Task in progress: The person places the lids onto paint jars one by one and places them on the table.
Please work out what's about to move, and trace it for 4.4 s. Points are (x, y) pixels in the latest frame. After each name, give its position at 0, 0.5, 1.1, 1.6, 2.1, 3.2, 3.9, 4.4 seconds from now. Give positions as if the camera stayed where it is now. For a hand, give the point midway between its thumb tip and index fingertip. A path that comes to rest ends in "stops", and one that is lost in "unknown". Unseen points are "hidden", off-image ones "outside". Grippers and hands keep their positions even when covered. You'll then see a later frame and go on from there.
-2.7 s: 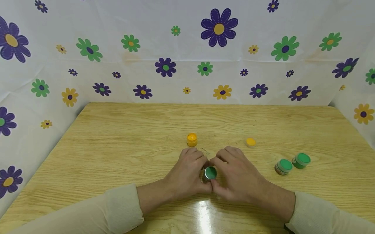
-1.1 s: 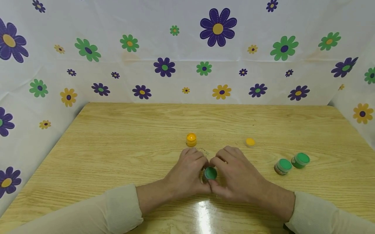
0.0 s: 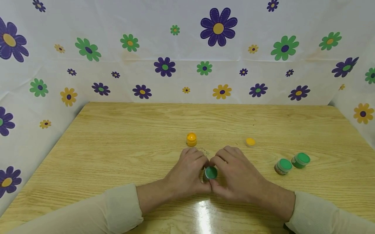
dark green paint jar: (209, 175) (209, 175) (209, 175) (209, 175) (210, 179) (236, 175) (249, 167) (256, 163)
dark green jar lid: (211, 172) (212, 172) (211, 173) (210, 172) (212, 176) (236, 171) (250, 164) (256, 159)
left hand: (203, 174) (204, 174) (204, 174) (204, 174) (205, 178) (190, 166) (180, 151) (180, 142)
right hand: (204, 170) (205, 170) (203, 169) (205, 169) (205, 172) (227, 170) (240, 163) (245, 158)

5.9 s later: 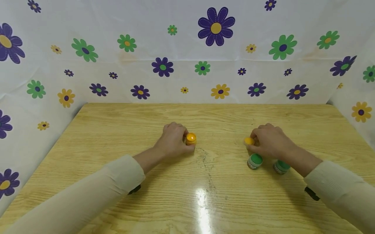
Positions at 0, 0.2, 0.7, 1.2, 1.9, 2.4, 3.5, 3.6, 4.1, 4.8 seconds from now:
yellow paint jar: (191, 139) (192, 140) (194, 150) (201, 163) (208, 172) stops
yellow jar lid: (249, 141) (248, 140) (238, 143) (224, 156) (216, 163) (213, 166) (211, 169) stops
left hand: (185, 141) (186, 143) (187, 151) (194, 164) (201, 174) (202, 170) stops
right hand: (240, 143) (240, 141) (230, 144) (216, 156) (208, 163) (207, 164) (205, 168) stops

